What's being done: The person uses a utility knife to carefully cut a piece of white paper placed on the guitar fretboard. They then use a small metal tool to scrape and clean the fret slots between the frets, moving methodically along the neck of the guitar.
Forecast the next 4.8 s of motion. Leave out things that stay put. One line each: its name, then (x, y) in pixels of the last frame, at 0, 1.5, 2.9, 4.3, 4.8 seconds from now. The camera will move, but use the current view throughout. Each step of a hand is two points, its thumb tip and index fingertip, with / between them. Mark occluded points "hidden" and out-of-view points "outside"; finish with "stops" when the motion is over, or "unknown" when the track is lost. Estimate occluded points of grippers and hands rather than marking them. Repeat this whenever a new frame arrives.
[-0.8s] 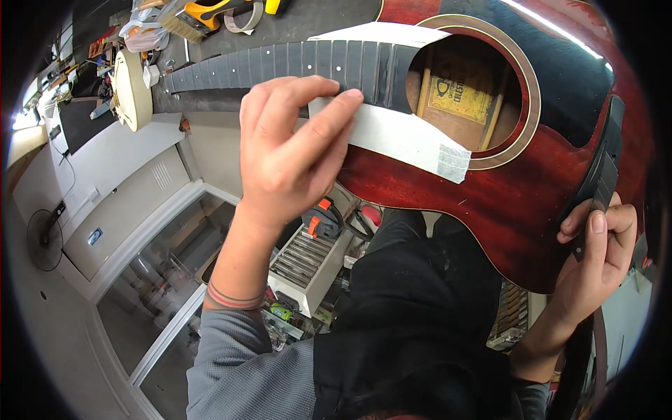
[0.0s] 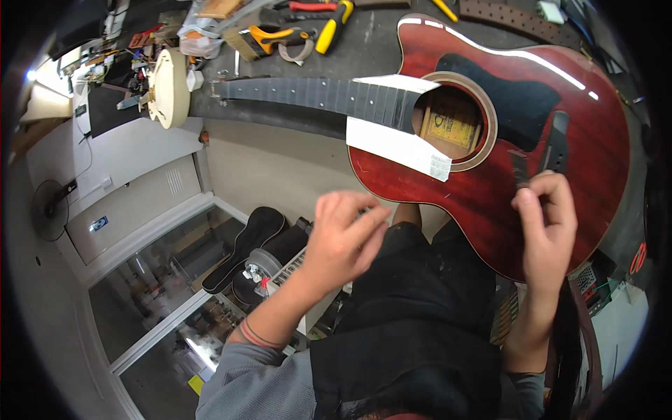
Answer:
thin flat metal blade tool: (521, 173) (257, 180) (401, 98) stops
left hand: (377, 226)/(388, 210) (256, 198)/(263, 186) (399, 122)/(394, 118) (405, 123)/(399, 111) (401, 119)/(395, 110)
right hand: (522, 190)/(526, 196) (426, 341)/(455, 331) (418, 80)/(398, 71) (421, 83)/(407, 76) (419, 81)/(405, 73)

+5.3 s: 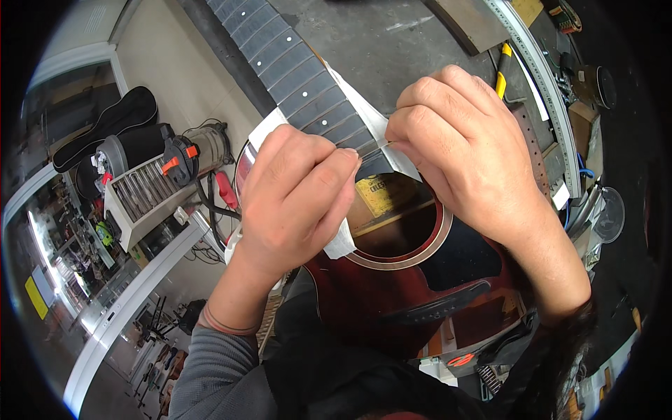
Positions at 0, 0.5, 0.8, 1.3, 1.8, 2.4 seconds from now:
left hand: (342, 162)/(352, 156) (344, 166)/(353, 157) (344, 174)/(352, 152) (345, 176)/(353, 153) (344, 175)/(351, 155) (342, 169)/(348, 159)

